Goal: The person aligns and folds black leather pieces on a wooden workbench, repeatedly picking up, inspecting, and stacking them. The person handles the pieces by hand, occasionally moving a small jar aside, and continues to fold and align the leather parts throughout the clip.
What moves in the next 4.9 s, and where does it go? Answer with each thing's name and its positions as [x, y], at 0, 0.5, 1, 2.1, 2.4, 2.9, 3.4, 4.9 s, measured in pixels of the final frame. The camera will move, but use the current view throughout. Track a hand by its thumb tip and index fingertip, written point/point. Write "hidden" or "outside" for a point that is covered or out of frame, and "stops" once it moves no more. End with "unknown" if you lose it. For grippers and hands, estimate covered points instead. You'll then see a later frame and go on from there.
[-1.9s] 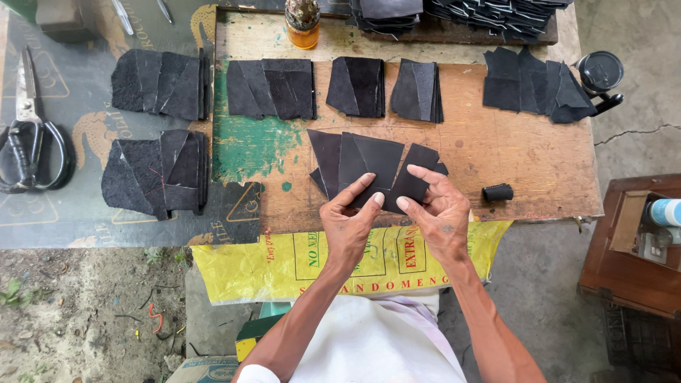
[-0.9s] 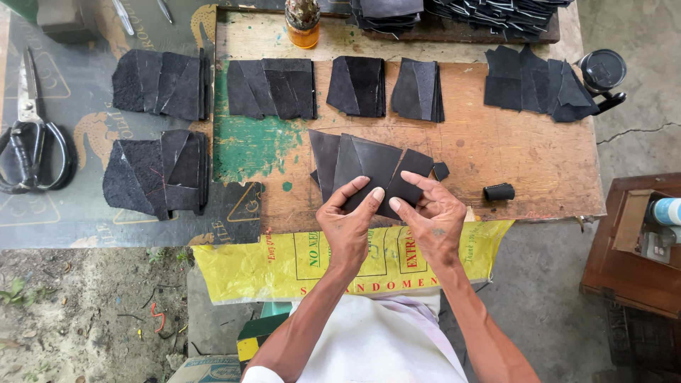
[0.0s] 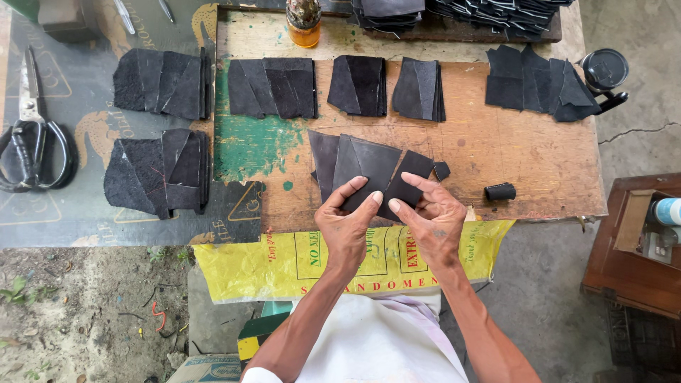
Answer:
large black leather panel: [354, 169] [354, 170] [356, 177] [349, 219] [347, 223] [348, 224] [348, 230] [355, 199]
small rectangular black leather piece: [409, 183] [408, 185] [409, 182] [405, 195] [402, 199] [403, 201] [398, 209] [405, 189]
small glass jar of amber glue: [304, 29] [304, 29] [304, 29] [304, 29] [304, 29] [304, 29] [304, 29] [321, 37]
glue-crusted jar lid: [303, 9] [303, 9] [303, 9] [303, 9] [303, 9] [303, 9] hidden [304, 23]
left hand: [377, 196]/[364, 179] [377, 199]/[367, 184] [373, 204]/[371, 182] [378, 210]/[393, 185] [376, 213]/[391, 185] [375, 216]/[392, 188] [374, 218]/[388, 193] [330, 20]/outside
right hand: [393, 205]/[404, 176] [393, 206]/[403, 177] [393, 195]/[404, 170] [400, 210]/[406, 181] [395, 213]/[401, 185] [396, 211]/[403, 182] [392, 214]/[397, 188] [454, 162]/[469, 134]

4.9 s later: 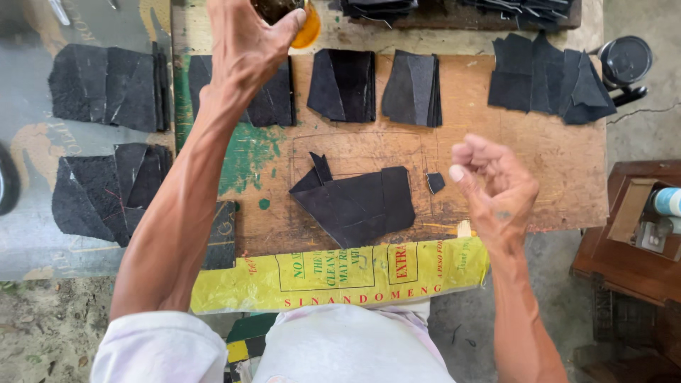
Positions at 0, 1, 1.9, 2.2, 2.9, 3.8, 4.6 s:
large black leather panel: [343, 207] [343, 207] [350, 208] [354, 210] [361, 228] [378, 214] [374, 232]
small rectangular black leather piece: [397, 198] [397, 198] [397, 198] [397, 198] [413, 207] [400, 180] [405, 195]
small glass jar of amber glue: [299, 23] [491, 146] [478, 150] stops
glue-crusted jar lid: [277, 7] hidden [256, 20] stops
right hand: [450, 169]/[468, 137] [450, 152]/[488, 129] [499, 170]/[472, 158] [519, 181]/[486, 165] [525, 169]/[498, 153] [405, 228]/[443, 172] [415, 220]/[416, 188]

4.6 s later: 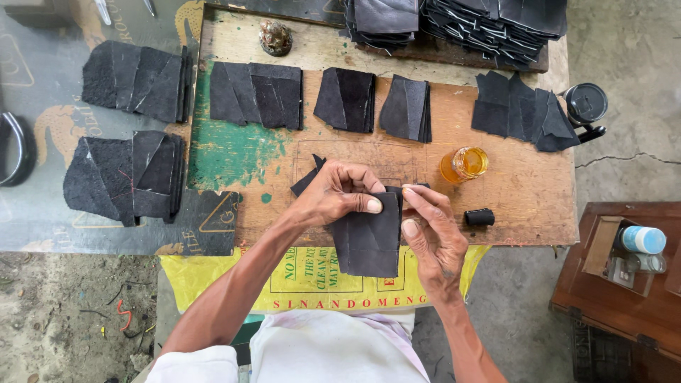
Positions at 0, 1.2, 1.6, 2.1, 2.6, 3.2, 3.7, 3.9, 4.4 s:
large black leather panel: [366, 234] [360, 214] [359, 209] [359, 211] [358, 209] [358, 227] [355, 233] [356, 232] [359, 220]
small rectangular black leather piece: [396, 204] [385, 179] [380, 171] [383, 177] [381, 175] [382, 208] [384, 214] [385, 213] [386, 197]
left hand: [378, 207]/[379, 197] [367, 184]/[370, 171] [364, 178]/[364, 166] [364, 179]/[361, 169] [361, 176]/[360, 166] [360, 201]/[363, 190] [364, 205]/[366, 199] [365, 205]/[366, 199] [365, 187]/[366, 182]
right hand: [405, 224]/[407, 195] [397, 244]/[399, 223] [404, 248]/[407, 230] [383, 245]/[399, 215] [396, 251]/[411, 228] [495, 193]/[479, 174] [493, 185]/[472, 172] [495, 182]/[473, 172] [396, 254]/[416, 193]

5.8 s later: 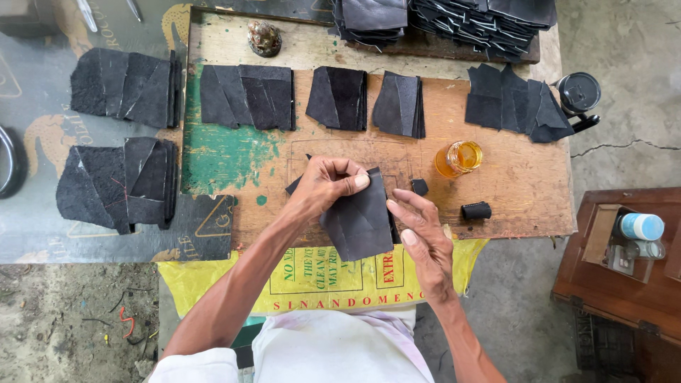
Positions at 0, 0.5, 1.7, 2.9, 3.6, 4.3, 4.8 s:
large black leather panel: [358, 218] [357, 222] [354, 219] [353, 204] [354, 230] [348, 224] [368, 249]
small rectangular black leather piece: [388, 213] [386, 209] [383, 210] [386, 198] [391, 233] [383, 215] [405, 256]
left hand: [368, 182]/[369, 181] [368, 185]/[368, 184] [364, 183]/[364, 180] [353, 165]/[354, 163] [365, 193]/[367, 190] [344, 187]/[345, 187] [379, 222]/[381, 217]
right hand: [405, 235]/[392, 205] [396, 235]/[390, 203] [386, 243]/[387, 214] [388, 246]/[393, 225] [400, 222]/[389, 185] [395, 251]/[398, 209] [415, 257]/[387, 225]

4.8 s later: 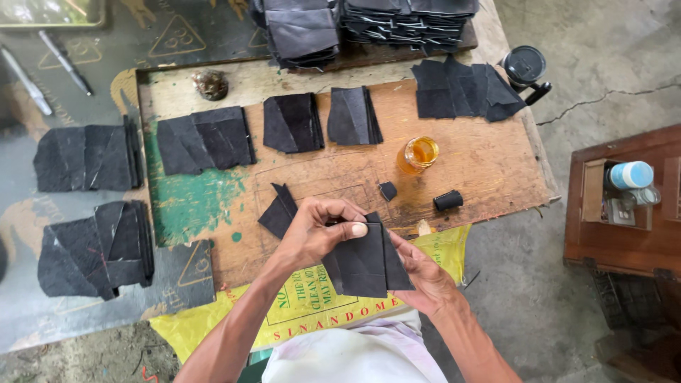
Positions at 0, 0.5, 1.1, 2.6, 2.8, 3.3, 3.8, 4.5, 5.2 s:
large black leather panel: [358, 261] [448, 174] [466, 170] [473, 153] stops
small rectangular black leather piece: [396, 259] [511, 188] [498, 179] [512, 169] stops
glue-crusted jar lid: [212, 84] [212, 84] [212, 84] [212, 84] [212, 84] [211, 86] [355, 185] [389, 174] [419, 135]
left hand: [362, 231]/[363, 226] [462, 141]/[456, 138] [485, 142]/[489, 133] [293, 229]/[271, 206] [291, 227]/[273, 203] [226, 87]/[181, 45] [351, 200]/[353, 175] [389, 178]/[387, 162] [409, 140]/[399, 88]
right hand: [404, 258]/[374, 231] [519, 200]/[535, 169] [504, 172]/[548, 152] [436, 195]/[449, 172] [405, 217]/[407, 195] [413, 233]/[415, 211] [392, 215]/[374, 188] [420, 216]/[414, 191] [412, 162]/[460, 116]

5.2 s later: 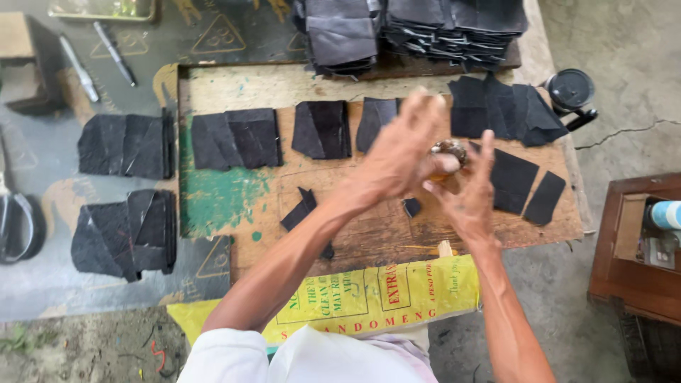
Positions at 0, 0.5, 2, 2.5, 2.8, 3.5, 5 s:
triangular black leather piece: [298, 216] [299, 224] [322, 278] [351, 245] [351, 253] [371, 263] [371, 261]
thin black leather strip: [312, 203] [322, 214] [362, 254] [361, 248] [341, 248] [337, 250] [320, 246]
left hand: [437, 156]/[433, 103] [316, 233]/[295, 206] [342, 245]/[348, 239] [313, 219]/[337, 210] [353, 236]/[357, 222] [346, 238]/[339, 239] [332, 245]/[337, 238]
right hand: [437, 178]/[494, 136] [338, 238]/[348, 195] [376, 250]/[387, 208] [395, 234]/[403, 194] [390, 250]/[407, 206] [401, 234]/[419, 190] [391, 257]/[410, 208]

